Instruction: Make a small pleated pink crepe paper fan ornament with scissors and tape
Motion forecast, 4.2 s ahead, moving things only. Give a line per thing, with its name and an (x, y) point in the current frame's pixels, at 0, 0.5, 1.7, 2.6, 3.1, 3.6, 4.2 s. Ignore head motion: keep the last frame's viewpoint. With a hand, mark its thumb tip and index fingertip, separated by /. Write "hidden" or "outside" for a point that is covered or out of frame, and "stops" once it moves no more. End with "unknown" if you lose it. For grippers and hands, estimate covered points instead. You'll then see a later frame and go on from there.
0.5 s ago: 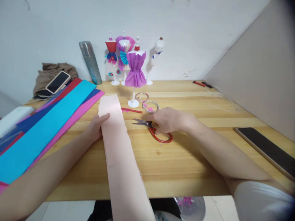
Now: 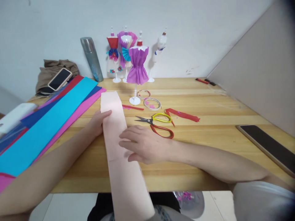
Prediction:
long pale pink crepe paper strip: (121, 150) hidden (123, 143) (121, 132) (131, 139) stops
small pleated blue paper: hidden (118, 123) (131, 109) stops
right hand: (126, 157)/(123, 146) (126, 147)/(117, 133) (131, 123)/(126, 115) (144, 133)/(128, 129) (142, 127)/(126, 121) (146, 141)/(139, 146) (131, 134)/(125, 129)

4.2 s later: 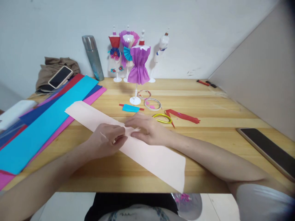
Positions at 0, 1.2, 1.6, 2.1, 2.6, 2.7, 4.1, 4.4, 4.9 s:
long pale pink crepe paper strip: (129, 140) (130, 141) (129, 140) (128, 146) (126, 152) (125, 148) (123, 124) (123, 125) (127, 128)
left hand: (125, 136)/(115, 142) (119, 121)/(114, 127) (112, 125)/(117, 114) (99, 116)/(103, 115) (98, 122)/(97, 125) (97, 120)/(95, 122) (119, 120)/(116, 121) (119, 127)/(115, 128) (117, 127)/(111, 126)
right hand: (131, 134)/(125, 129) (123, 127)/(116, 115) (129, 107)/(131, 106) (133, 126)/(139, 132) (125, 142)/(131, 137) (127, 140)/(130, 136) (167, 124)/(157, 122) (165, 120)/(164, 123) (127, 109)/(130, 107)

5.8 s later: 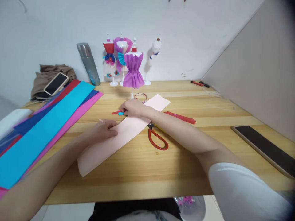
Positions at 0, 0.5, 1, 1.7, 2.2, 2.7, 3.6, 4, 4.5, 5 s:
small pleated blue paper: (122, 114) (141, 111) (149, 117) (149, 116) (148, 116) (151, 115) (151, 115) (151, 114) (150, 114) (148, 115)
right hand: (125, 113)/(125, 114) (144, 110)/(141, 110) (152, 111)/(147, 111) (156, 112)/(153, 112) (156, 111)/(153, 111) (158, 110)/(155, 110) (158, 112)/(151, 109) (153, 107)/(153, 107) (152, 106)/(151, 106) (155, 112)/(152, 112)

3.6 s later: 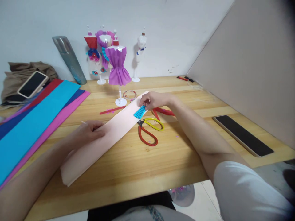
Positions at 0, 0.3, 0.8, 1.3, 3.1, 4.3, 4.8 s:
red and yellow scissors: (146, 128) (146, 128) (146, 128) (146, 128) (146, 128) hidden (154, 130)
small pleated blue paper: (140, 112) (140, 112) (140, 112) (138, 113) (123, 154) stops
right hand: (147, 109)/(141, 107) (142, 104)/(143, 105) (141, 103)/(140, 104) (144, 110)/(142, 109) (136, 94)/(134, 88) unknown

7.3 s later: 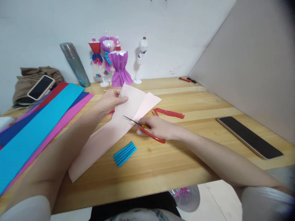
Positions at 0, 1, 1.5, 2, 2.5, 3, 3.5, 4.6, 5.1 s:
red and yellow scissors: (144, 127) (146, 127) (144, 126) (144, 126) (140, 122) (137, 122) (140, 121) stops
right hand: (135, 132)/(135, 129) (138, 134)/(139, 131) (132, 133)/(140, 131) (131, 133)/(139, 130) (128, 129)/(132, 127) (125, 129)/(132, 126) (127, 128)/(134, 127) (128, 125)/(138, 127) (130, 127)/(142, 128)

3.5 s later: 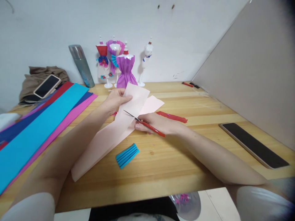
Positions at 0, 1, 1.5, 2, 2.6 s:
right hand: (131, 130)/(137, 129) (133, 126)/(141, 129) (134, 129)/(145, 130) unknown

